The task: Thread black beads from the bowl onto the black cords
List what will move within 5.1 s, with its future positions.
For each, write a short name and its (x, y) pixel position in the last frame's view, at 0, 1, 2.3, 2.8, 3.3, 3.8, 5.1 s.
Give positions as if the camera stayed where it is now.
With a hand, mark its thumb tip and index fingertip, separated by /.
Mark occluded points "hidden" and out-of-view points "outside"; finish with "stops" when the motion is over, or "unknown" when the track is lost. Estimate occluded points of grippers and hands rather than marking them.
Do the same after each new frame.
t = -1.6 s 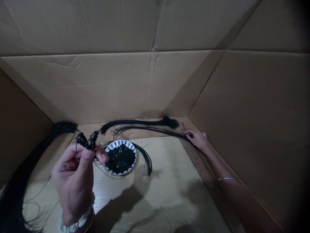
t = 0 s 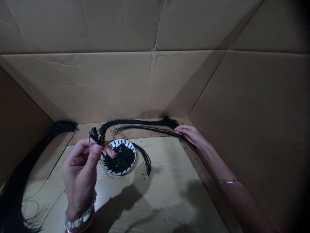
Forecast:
bunch of beaded black cords: (99, 138) (130, 142) (133, 140) (134, 141) (123, 132) (129, 134) (132, 141)
left hand: (102, 142)/(100, 143) (124, 148)/(127, 149) (130, 146)/(133, 146) (131, 146)/(135, 147) (122, 138)/(122, 138) (127, 139)/(128, 140) (126, 150)/(134, 144)
right hand: (177, 130)/(176, 130) (142, 132)/(135, 133) (135, 141)/(137, 140) (134, 140)/(135, 137) (136, 133)/(136, 134) (128, 140)/(133, 140) (130, 144)/(131, 152)

